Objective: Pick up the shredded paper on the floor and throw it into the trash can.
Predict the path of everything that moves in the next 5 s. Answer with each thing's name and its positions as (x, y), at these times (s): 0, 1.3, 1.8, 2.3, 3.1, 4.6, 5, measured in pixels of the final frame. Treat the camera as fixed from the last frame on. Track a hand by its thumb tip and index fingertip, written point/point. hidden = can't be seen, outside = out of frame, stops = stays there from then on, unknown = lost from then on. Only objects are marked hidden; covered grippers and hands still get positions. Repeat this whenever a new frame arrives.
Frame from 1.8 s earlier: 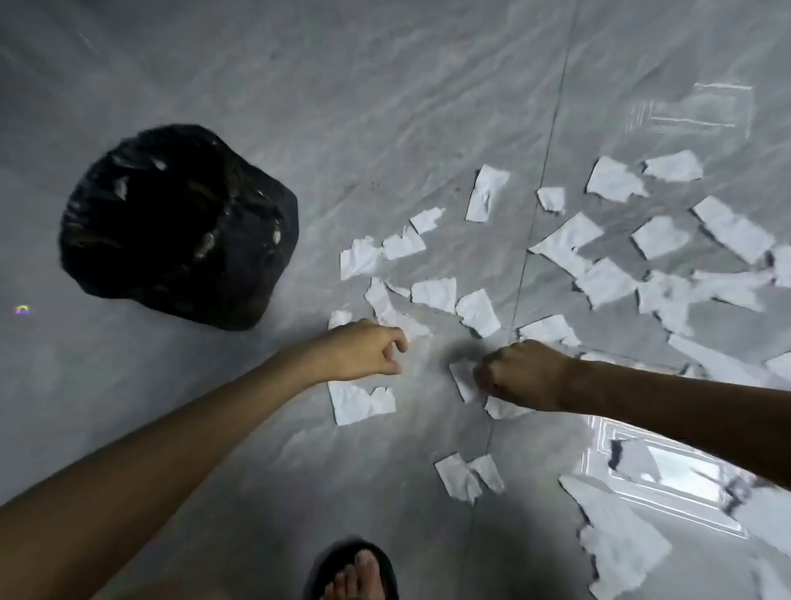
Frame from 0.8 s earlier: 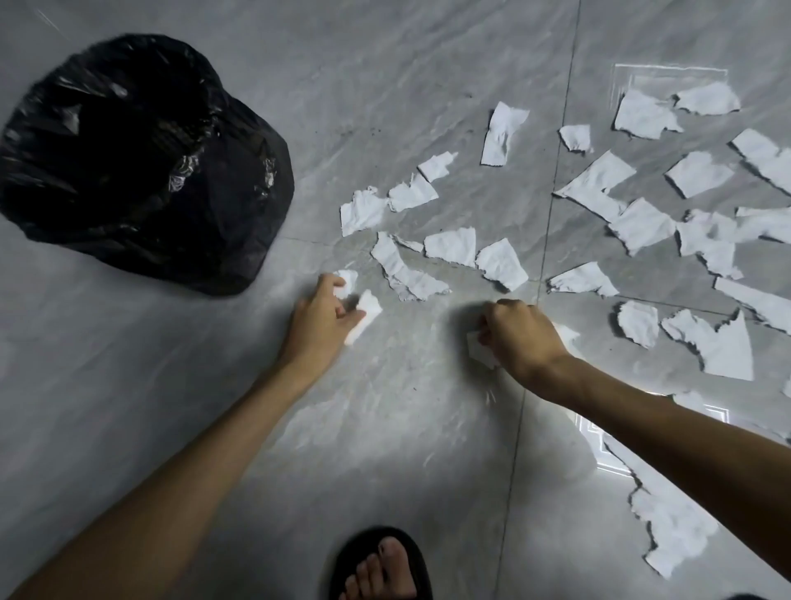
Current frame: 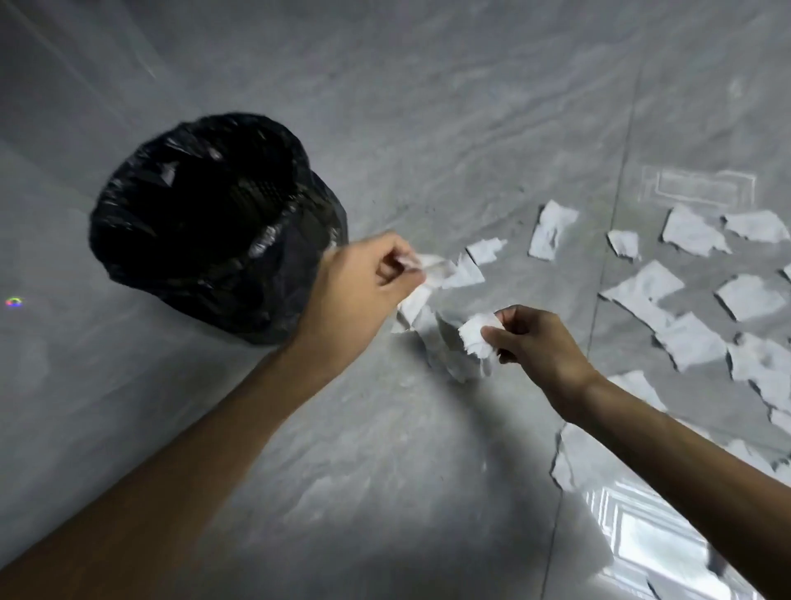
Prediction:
ragged white paper scraps: (439, 346) (449, 356) (446, 324) (423, 305) (222, 228) hidden hidden
squarish white paper scraps: hidden (485, 331) (540, 362) (526, 347) (253, 118) hidden hidden
small white paper scraps: (462, 271) (462, 271) (462, 271) (462, 271) hidden (478, 275) (496, 272)
broad white paper scraps: (578, 458) (578, 458) (578, 458) (578, 458) (578, 458) (593, 462) (595, 394)
left hand: (424, 272)/(413, 269) (436, 354)/(447, 325) (442, 317)/(436, 318) (414, 288)/(413, 287) (182, 226)/(198, 201) (473, 278)/(470, 275) (490, 270)/(489, 269)
right hand: (486, 333)/(488, 337) (484, 337)/(486, 319) (537, 363)/(543, 342) (525, 332)/(535, 336) (255, 122)/(258, 108) (588, 433)/(579, 425) (611, 391)/(617, 391)

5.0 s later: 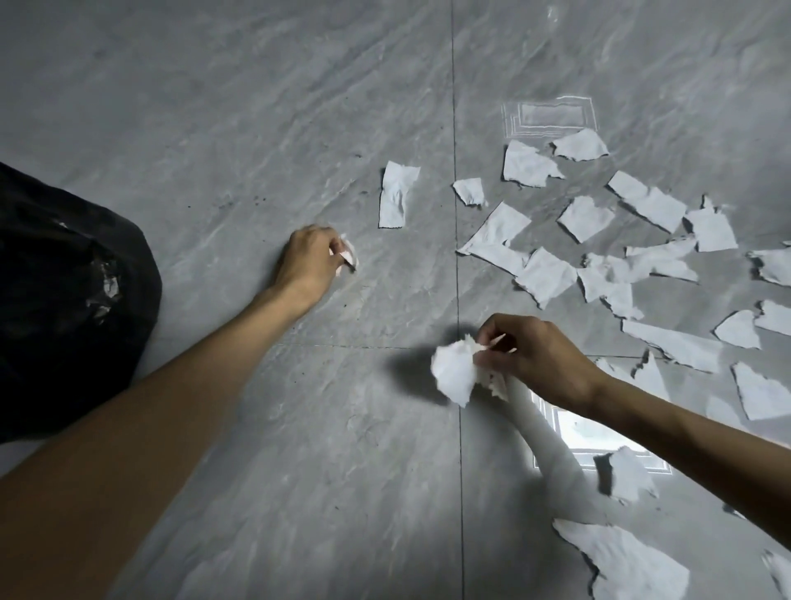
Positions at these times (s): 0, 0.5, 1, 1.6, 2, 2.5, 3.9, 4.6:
trash can with black liner: (68, 303) (68, 303) (68, 303) outside (202, 307) (206, 297) stops
small white paper scraps: (347, 254) (187, 201) outside hidden hidden hidden hidden hidden
broad white paper scraps: (460, 369) (324, 284) outside hidden hidden hidden hidden hidden
rectangular white paper scrap: (398, 194) (398, 194) (398, 194) (398, 194) (398, 194) (398, 194) (478, 210) (165, 311)
squarish white paper scrap: (545, 276) (545, 276) (545, 276) (545, 276) (545, 276) (545, 276) (550, 270) (170, 19)
left hand: (338, 254)/(338, 253) (166, 208)/(150, 193) outside outside (79, 254)/(68, 205) (380, 177)/(383, 146) (475, 210)/(473, 203) (174, 311)/(165, 291)
right hand: (478, 356)/(483, 354) (348, 281)/(350, 273) outside outside (255, 260)/(265, 269) (529, 214)/(516, 211) (551, 267)/(549, 260) (199, 46)/(172, 5)

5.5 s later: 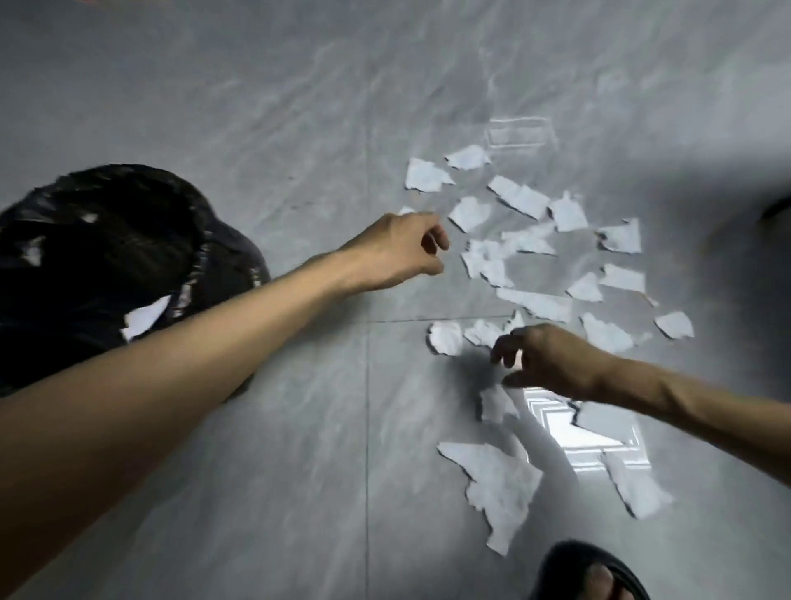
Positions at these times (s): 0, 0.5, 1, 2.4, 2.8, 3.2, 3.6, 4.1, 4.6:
jagged white paper scraps: (446, 336) (452, 335) (443, 325) (141, 234) (103, 256) hidden hidden hidden hidden
large white paper scrap: (497, 489) (497, 489) (471, 447) (172, 133) (103, 212) hidden hidden hidden hidden
tapered white paper scrap: (398, 232) (398, 232) (398, 232) (398, 232) (398, 232) (398, 232) (398, 232) (412, 226) (476, 224)
crumpled white paper scraps: (487, 261) (487, 261) (487, 261) (487, 261) (487, 261) (487, 261) (487, 261) (494, 241) (489, 264)
left hand: (443, 272)/(448, 254) (451, 346)/(452, 333) (448, 332)/(445, 324) (82, 255)/(76, 250) (60, 280)/(50, 245) (221, 181)/(217, 146) (405, 202)/(403, 176) (411, 229)/(405, 222) (474, 225)/(470, 219)
right hand: (508, 387)/(494, 364) (502, 416)/(510, 414) (483, 406)/(486, 408) (179, 147)/(155, 138) (82, 196)/(91, 210) (292, 140)/(273, 143) (484, 215)/(481, 205) (497, 207)/(499, 209) (508, 259)/(504, 258)

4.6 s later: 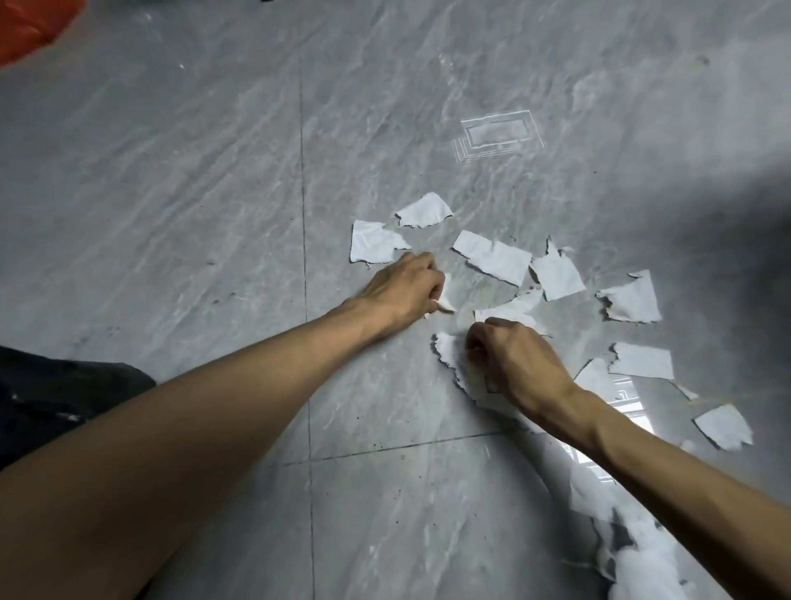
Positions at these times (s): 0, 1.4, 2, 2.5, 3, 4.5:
tapered white paper scrap: (442, 294) outside hidden hidden hidden hidden
crumpled white paper scraps: (460, 361) (51, 367) hidden hidden hidden hidden
long white paper strip: (530, 413) (530, 413) (530, 413) (530, 413) (554, 418) (462, 383)
wad of white paper scraps: (645, 563) (645, 563) (645, 563) (645, 563) (635, 561) (619, 543)
left hand: (436, 304)/(431, 297) outside outside (411, 395)/(438, 373) (545, 442)/(550, 401) (458, 404)/(460, 388)
right hand: (481, 362)/(478, 353) outside outside (551, 413)/(531, 403) (650, 548)/(652, 528) (625, 524)/(624, 520)

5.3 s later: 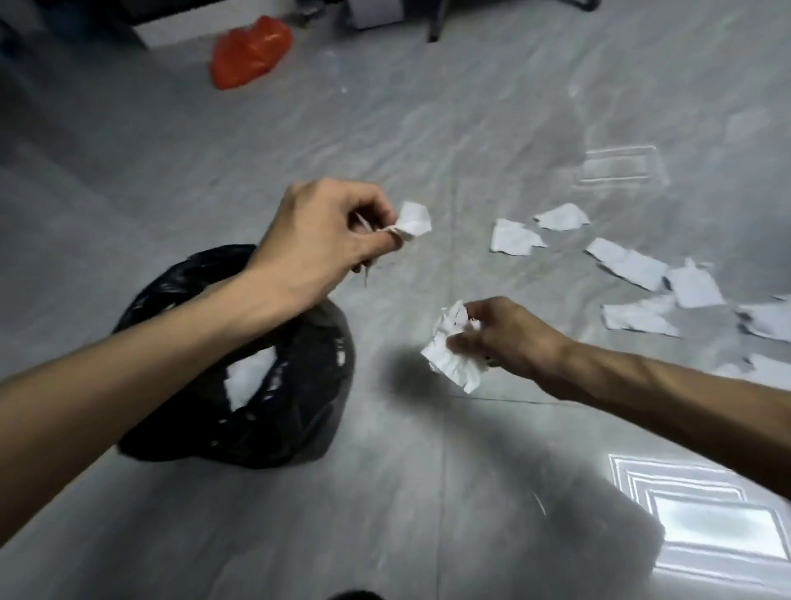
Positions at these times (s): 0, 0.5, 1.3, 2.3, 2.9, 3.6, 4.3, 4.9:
wad of white paper scraps: (454, 348) (209, 290) hidden hidden hidden hidden hidden hidden
forked white paper scrap: (640, 317) (640, 317) (640, 317) (732, 383) (709, 401) (690, 395) (665, 384) (486, 216)
torn white paper scraps: (767, 456) (767, 456) (767, 456) outside outside outside (780, 402) (547, 307)
left hand: (405, 243)/(392, 239) (231, 349)/(224, 323) (591, 284)/(607, 268) (734, 392)/(725, 382) (704, 392)/(713, 394) (702, 393)/(712, 392) (679, 385)/(685, 381) (473, 223)/(476, 212)
right hand: (452, 343)/(449, 346) (228, 279)/(240, 267) (703, 371)/(699, 359) outside outside outside outside (530, 300)/(536, 310)

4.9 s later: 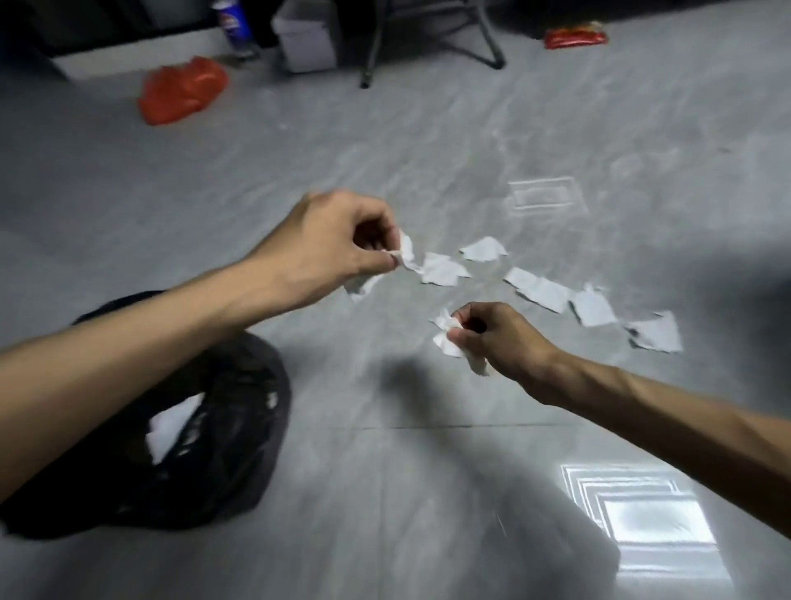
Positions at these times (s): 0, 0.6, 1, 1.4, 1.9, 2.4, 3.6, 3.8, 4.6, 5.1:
torn white paper scraps: (455, 338) (97, 376) hidden hidden hidden hidden hidden hidden hidden hidden
notched white paper scrap: (442, 270) (442, 270) (442, 270) (442, 270) (459, 271) (501, 259) (140, 375) hidden hidden hidden
oblong white paper scrap: (539, 289) (539, 289) (539, 289) (539, 289) (538, 257) (568, 305) (141, 276) (124, 336) hidden hidden
ragged square white paper scrap: (655, 333) (655, 333) (655, 333) (655, 333) (655, 333) (655, 333) (655, 333) (655, 333) (655, 333) (592, 334)
left hand: (375, 268)/(375, 258) (84, 405)/(93, 381) (217, 287)/(229, 276) (432, 275)/(434, 260) (461, 280)/(456, 265) (501, 264)/(498, 261) (146, 381)/(144, 373) (113, 391)/(131, 384) (478, 289)/(480, 292) (492, 332)/(492, 329)
right hand: (441, 332)/(446, 341) (124, 360)/(122, 341) (322, 276)/(310, 276) (518, 330)/(514, 321) (544, 268)/(546, 267) (565, 303)/(570, 307) (128, 269)/(129, 273) (125, 334)/(116, 316) (597, 306)/(605, 279) (598, 338)/(602, 332)

